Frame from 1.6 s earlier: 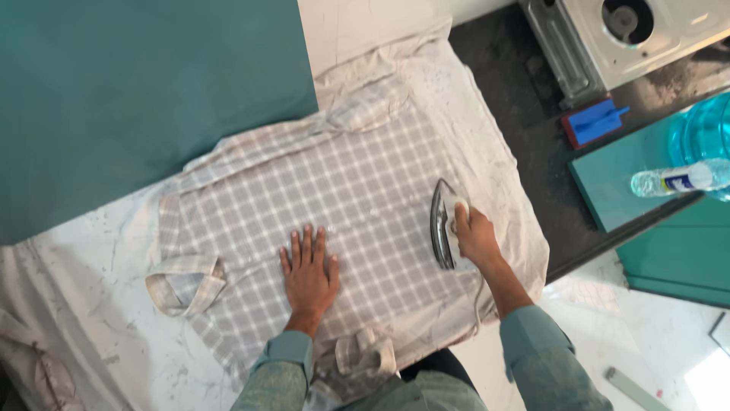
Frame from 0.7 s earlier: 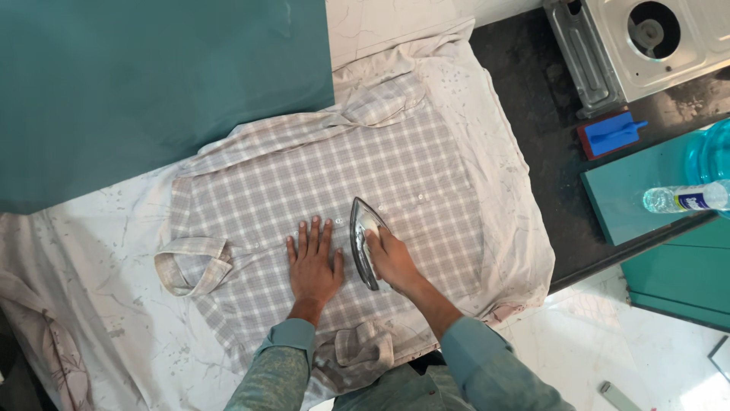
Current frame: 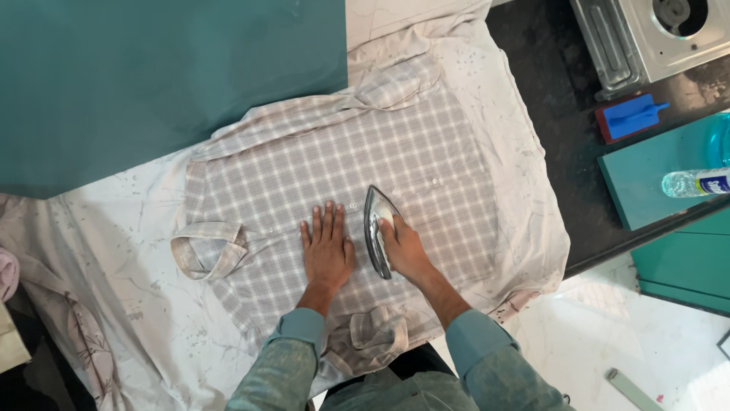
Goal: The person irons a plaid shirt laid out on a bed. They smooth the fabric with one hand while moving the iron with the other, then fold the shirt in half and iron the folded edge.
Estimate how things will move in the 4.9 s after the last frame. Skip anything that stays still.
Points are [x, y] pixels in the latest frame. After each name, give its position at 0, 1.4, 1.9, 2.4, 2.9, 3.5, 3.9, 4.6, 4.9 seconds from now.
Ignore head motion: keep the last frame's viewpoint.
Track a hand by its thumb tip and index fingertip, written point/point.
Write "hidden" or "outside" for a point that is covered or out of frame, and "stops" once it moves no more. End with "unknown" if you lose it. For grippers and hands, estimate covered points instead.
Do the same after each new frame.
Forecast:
white and steel clothes iron: [381, 231] [345, 259] [398, 253] [393, 244] [411, 224] [426, 233] [459, 227] [449, 230] [444, 230]
left hand: [345, 240]/[339, 208] [285, 269]/[269, 241] [285, 265]/[269, 238] [323, 251]/[306, 219] [338, 239]/[323, 208] [340, 241]/[339, 214] stops
right hand: [382, 224]/[382, 238] [341, 253]/[348, 257] [398, 243]/[396, 260] [395, 237]/[396, 253] [421, 211]/[419, 231] [435, 221]/[429, 237] [471, 210]/[459, 223] [459, 216]/[452, 232] [453, 217]/[448, 234]

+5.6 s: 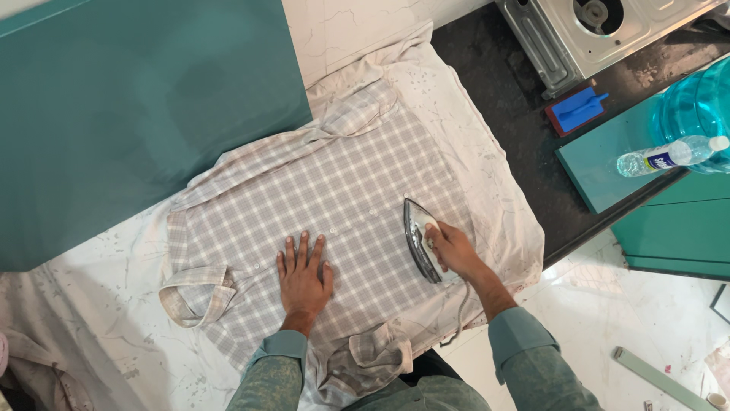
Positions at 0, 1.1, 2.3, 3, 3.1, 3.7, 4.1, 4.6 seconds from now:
white and steel clothes iron: [423, 240] [502, 228] [528, 242] stops
grey plaid shirt: [323, 229] [323, 229] [323, 229] [325, 237] [325, 237] [316, 239] [313, 237] [174, 325]
left hand: [326, 264]/[321, 239] [325, 265]/[321, 239] [257, 273]/[242, 255] [172, 249]/[150, 241] [170, 247]/[151, 242] [141, 221]/[151, 222] [136, 204]/[165, 204] [49, 251]/[114, 217]
right hand: [431, 226]/[427, 240] [513, 215]/[507, 223] [555, 235]/[563, 232] outside/[241, 379] [248, 389]/[245, 376] [240, 387]/[243, 360] [268, 389]/[269, 380] outside

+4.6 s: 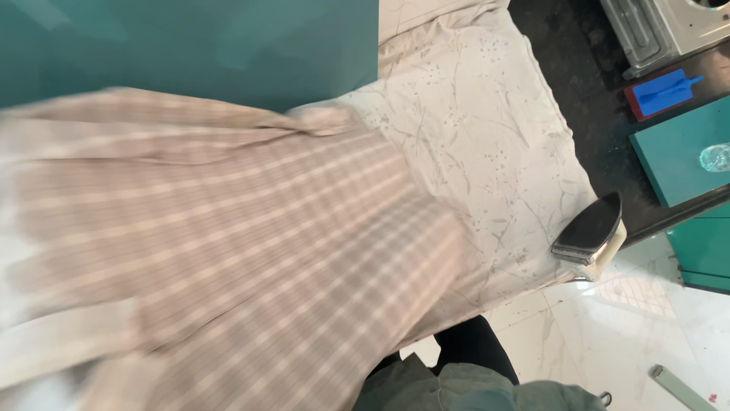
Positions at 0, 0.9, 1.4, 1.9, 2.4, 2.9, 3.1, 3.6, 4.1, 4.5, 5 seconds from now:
grey plaid shirt: [245, 257] [358, 229] [372, 212] [355, 223] [356, 223] [347, 188] [365, 201] [373, 222] [365, 228] [349, 216] [347, 214]
left hand: [176, 154]/[222, 138] [413, 76]/[389, 44] [420, 155]/[404, 128] [236, 198]/[225, 188] [222, 170]/[204, 163] [298, 125]/[272, 86] [285, 177]/[272, 152] [246, 214]/[242, 208] [224, 195]/[220, 197] [216, 182]/[210, 187] [210, 153]/[195, 156]
right hand: outside/[324, 405] [518, 274]/[513, 269] [516, 229]/[530, 214] [402, 82]/[400, 75] [308, 132]/[297, 128] outside outside [558, 102]/[537, 88] [432, 103]/[438, 74] [416, 83]/[421, 73] [424, 80]/[438, 67]

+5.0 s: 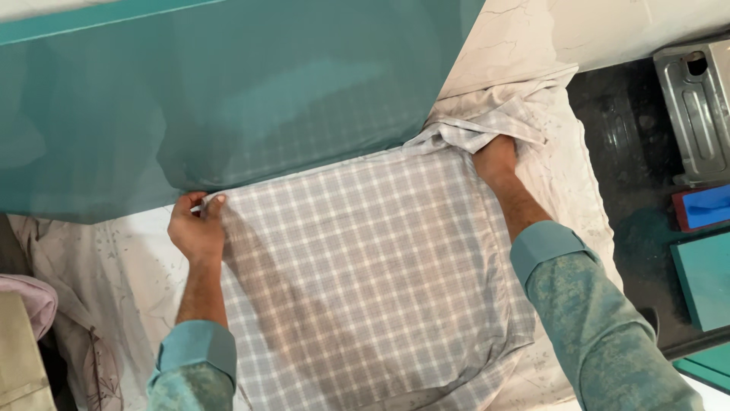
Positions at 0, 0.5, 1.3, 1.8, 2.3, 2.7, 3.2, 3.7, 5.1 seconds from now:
grey plaid shirt: [365, 280] [371, 280] [369, 280] [372, 269] [375, 272] [375, 269] [385, 273] stops
left hand: [222, 197]/[204, 197] [281, 251]/[254, 229] [311, 346]/[285, 328] [289, 383]/[257, 374] [285, 387]/[271, 400] [277, 392]/[259, 400] [285, 390]/[264, 385] [319, 321]/[283, 308] [264, 221]/[245, 197]
right hand: [473, 141]/[490, 129] [498, 177]/[514, 173] [532, 306]/[556, 302] [527, 349]/[518, 340] [503, 392]/[507, 375] [542, 390]/[559, 376] [547, 323]/[561, 313] [531, 298]/[534, 285] [449, 193]/[461, 164]

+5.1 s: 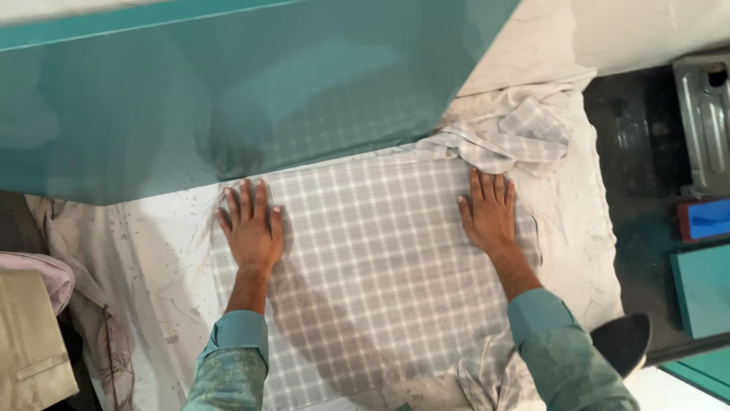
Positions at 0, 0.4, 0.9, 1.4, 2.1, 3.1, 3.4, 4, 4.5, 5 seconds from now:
white and steel clothes iron: [623, 342] [623, 342] [623, 360] [540, 315] [390, 236] [372, 215] [372, 215] [373, 202] [369, 201] [358, 204]
left hand: [277, 211]/[259, 186] [281, 267]/[246, 245] [368, 289]/[355, 260] [365, 283]/[352, 253] [344, 286]/[334, 257] [351, 283]/[341, 255] [348, 282]/[340, 254] [390, 208]/[384, 194] [380, 205]/[378, 193] [369, 206]/[366, 195]
right hand: [461, 198]/[476, 170] [690, 385]/[693, 379] [645, 372]/[648, 369] outside [389, 223]/[391, 230] [419, 263]/[436, 232] [420, 265]/[436, 233] [420, 260]/[436, 229] stops

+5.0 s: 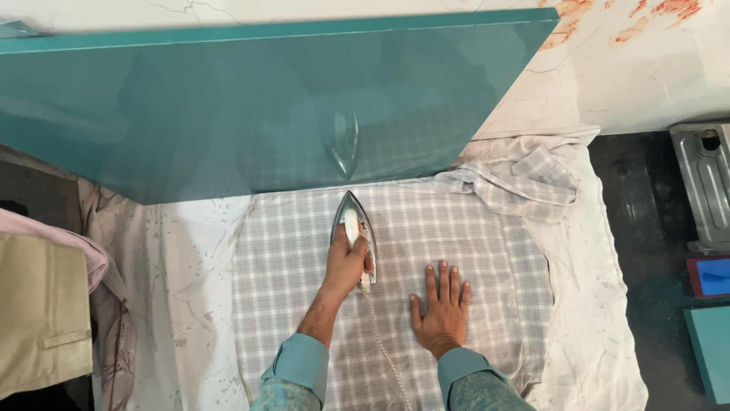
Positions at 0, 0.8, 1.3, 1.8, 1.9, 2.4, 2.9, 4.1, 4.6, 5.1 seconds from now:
white and steel clothes iron: [354, 237] [337, 246] [314, 259] [290, 247] [285, 247] [270, 257] [276, 265] [360, 238] [357, 239] [403, 245]
left hand: [363, 238]/[361, 229] [342, 241]/[336, 232] [315, 248]/[310, 238] [286, 240]/[282, 234] [282, 240]/[278, 234] [265, 250]/[262, 246] [278, 263]/[272, 250] [333, 251]/[316, 231] [333, 250]/[320, 228] [332, 243]/[321, 225]
right hand: [413, 295]/[430, 266] [413, 295]/[429, 266] [413, 295]/[430, 265] [414, 295]/[431, 266] [414, 295]/[431, 266] [414, 295]/[429, 265] [414, 294]/[429, 264] [416, 291]/[431, 259] [353, 230]/[349, 238] [408, 227]/[402, 238]

